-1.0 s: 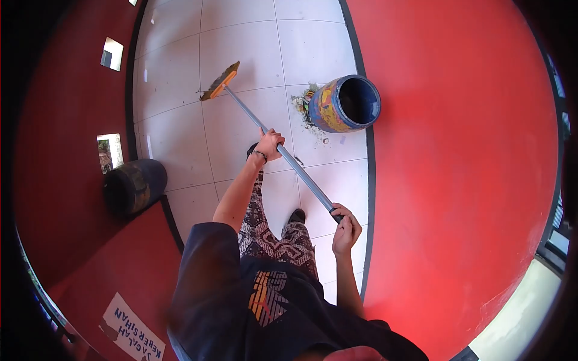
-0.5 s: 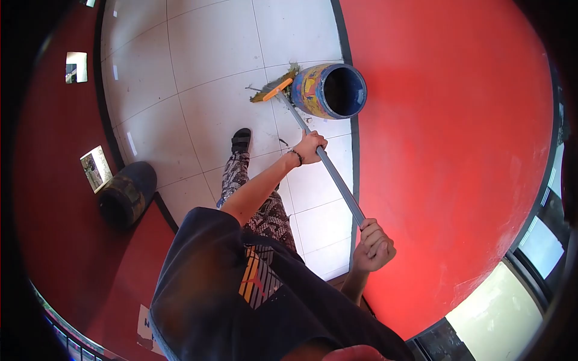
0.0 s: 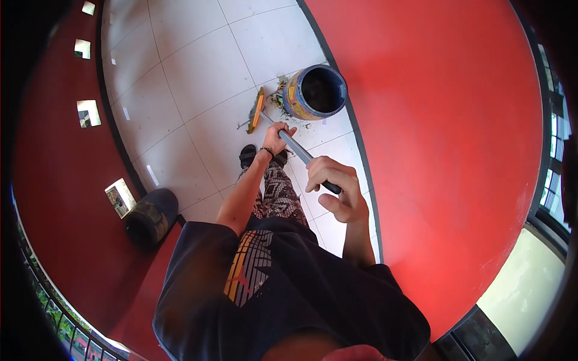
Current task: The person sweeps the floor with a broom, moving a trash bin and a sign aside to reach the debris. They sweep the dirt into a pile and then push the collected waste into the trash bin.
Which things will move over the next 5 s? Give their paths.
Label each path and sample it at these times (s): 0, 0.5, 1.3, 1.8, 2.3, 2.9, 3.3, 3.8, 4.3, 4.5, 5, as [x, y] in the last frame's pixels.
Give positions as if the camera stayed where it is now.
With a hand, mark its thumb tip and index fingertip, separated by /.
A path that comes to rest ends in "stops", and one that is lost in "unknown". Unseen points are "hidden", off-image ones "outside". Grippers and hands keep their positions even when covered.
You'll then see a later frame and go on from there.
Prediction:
broom with orange head and grey handle: [283, 134] [233, 116] [235, 122] [248, 117] [263, 115] [265, 116] [289, 140] [362, 79] [321, 25] [315, 20] [296, 22]
blue barrel trash bin with yellow paint: [314, 93] [317, 93] [332, 109] [351, 164] [343, 189] stops
left hand: [294, 131]/[283, 134] [218, 113]/[223, 118] [222, 123]/[226, 128] [232, 117]/[236, 123] [247, 113]/[248, 117] [250, 112]/[251, 118] [307, 132]/[300, 141] [352, 93]/[345, 94] [326, 44]/[317, 48] [318, 36]/[312, 42] [292, 31]/[285, 36]
right hand: [319, 197]/[315, 191] [331, 105]/[334, 110] [348, 130]/[346, 132] [353, 185]/[349, 184] [339, 209]/[334, 206] [331, 191]/[320, 195] [417, 199]/[429, 151] [340, 16]/[349, 34] outside outside [219, 4]/[230, 7]

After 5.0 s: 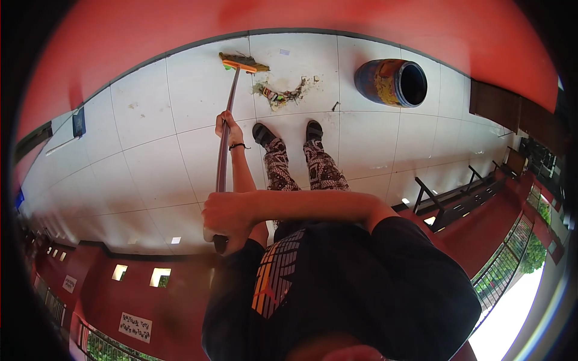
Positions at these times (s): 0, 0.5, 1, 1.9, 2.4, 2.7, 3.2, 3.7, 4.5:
broom with orange head and grey handle: [227, 119] [271, 146] [315, 147] [375, 166] [419, 127] [382, 111] [357, 157] [336, 182] [303, 157]
pile of leaves, wrappers and dirt: [281, 93] [281, 93] [314, 106] [343, 121] [349, 112] [349, 112] [320, 122] [304, 140] [302, 135]
left hand: [226, 108]/[231, 115] [265, 129]/[266, 136] [304, 140]/[302, 145] [354, 148]/[349, 155] [401, 128]/[396, 131] [368, 123]/[365, 121] [351, 168]/[346, 166] [336, 186]/[331, 185] [298, 141]/[290, 144]
right hand: [226, 246]/[227, 231] [307, 263]/[309, 251] [367, 246]/[372, 233] [433, 239]/[433, 225] [473, 235]/[474, 223] [414, 206]/[419, 197] [375, 255]/[385, 247] [348, 279]/[358, 273] [352, 222]/[356, 218]

